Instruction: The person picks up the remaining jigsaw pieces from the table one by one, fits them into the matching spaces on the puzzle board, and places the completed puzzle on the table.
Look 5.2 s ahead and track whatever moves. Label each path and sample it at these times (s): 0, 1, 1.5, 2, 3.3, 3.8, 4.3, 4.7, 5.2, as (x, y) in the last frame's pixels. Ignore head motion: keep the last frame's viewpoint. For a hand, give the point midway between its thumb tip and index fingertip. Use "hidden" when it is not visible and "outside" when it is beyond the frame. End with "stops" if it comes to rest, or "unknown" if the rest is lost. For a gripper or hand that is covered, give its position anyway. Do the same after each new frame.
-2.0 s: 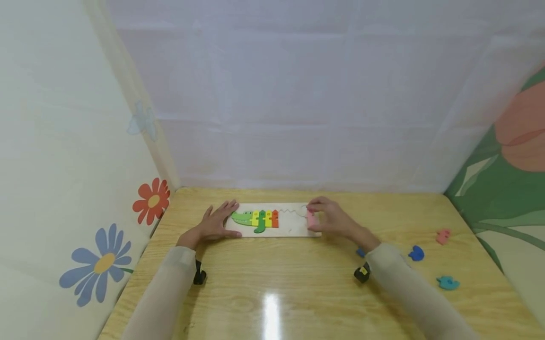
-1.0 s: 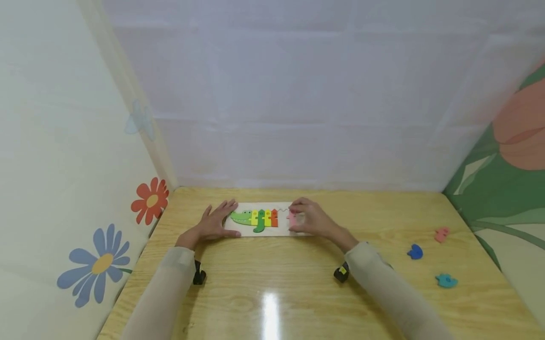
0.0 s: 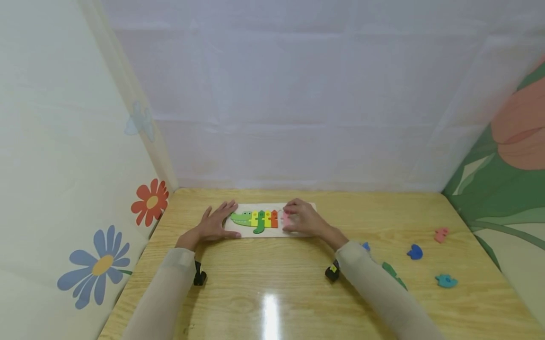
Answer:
right hand: (274, 219) (269, 219) (268, 219) (268, 219) (267, 219) (270, 217) (277, 217) (283, 216) (292, 215)

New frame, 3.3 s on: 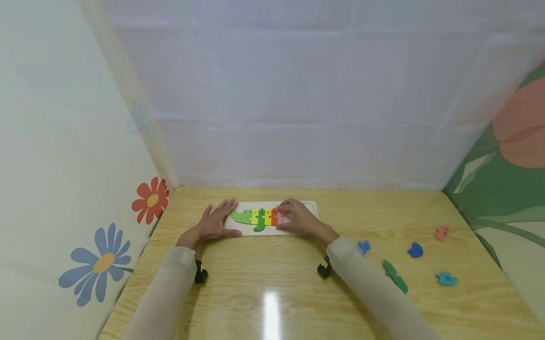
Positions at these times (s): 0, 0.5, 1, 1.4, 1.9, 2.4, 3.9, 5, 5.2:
right hand: (267, 217) (270, 216) (277, 215) (283, 214) (292, 214) (302, 213) (342, 214) (373, 213) (378, 214)

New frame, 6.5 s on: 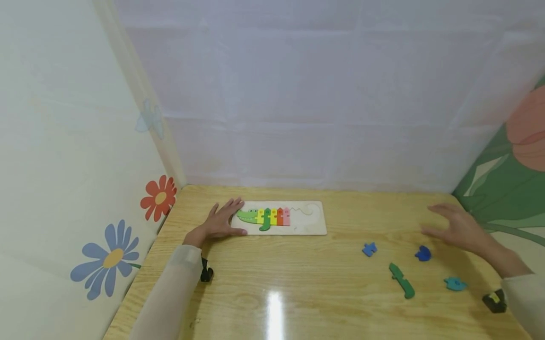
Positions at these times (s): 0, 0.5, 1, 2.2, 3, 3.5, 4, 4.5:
right hand: (416, 221) (425, 225) (432, 229) (437, 238) stops

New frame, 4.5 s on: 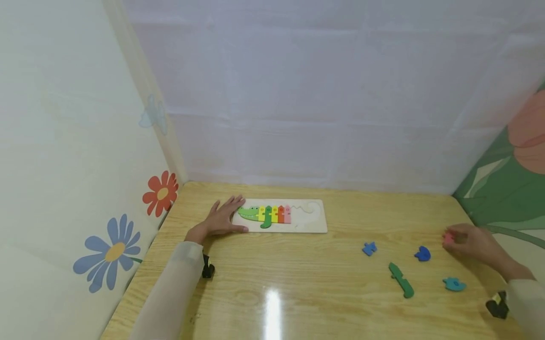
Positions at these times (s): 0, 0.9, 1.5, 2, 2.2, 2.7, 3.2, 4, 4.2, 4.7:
coral pink puzzle piece: (448, 239) (443, 234) (434, 230) (426, 226) (423, 226) (417, 225) (410, 221) (397, 216) (394, 215) (384, 214)
right hand: (438, 239) (433, 235) (423, 228) (416, 226) (412, 225) (407, 225) (399, 221) (386, 214) (382, 214) (372, 213)

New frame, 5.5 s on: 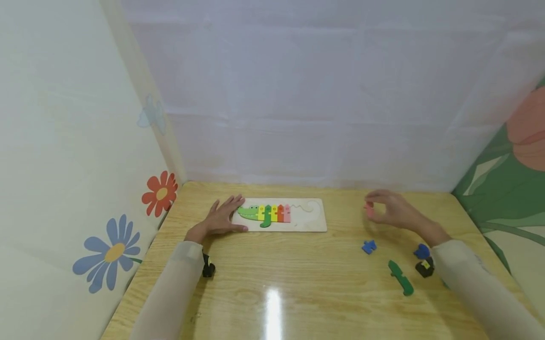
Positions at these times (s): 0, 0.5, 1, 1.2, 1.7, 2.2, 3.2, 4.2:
coral pink puzzle piece: (370, 211) (361, 210) (355, 211) (351, 212) (344, 213) (336, 213) (320, 211) (308, 212)
right hand: (358, 209) (350, 209) (343, 209) (340, 209) (332, 211) (325, 211) (309, 209) (296, 210)

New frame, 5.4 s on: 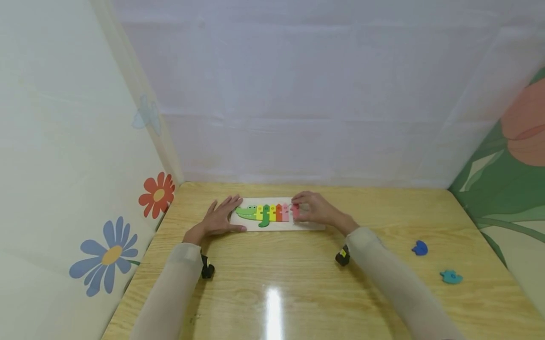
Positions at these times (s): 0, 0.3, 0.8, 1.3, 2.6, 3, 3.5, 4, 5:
right hand: (284, 212) (282, 213) (280, 215) (279, 215) (282, 215) (282, 215) (284, 213) (295, 208) (320, 210)

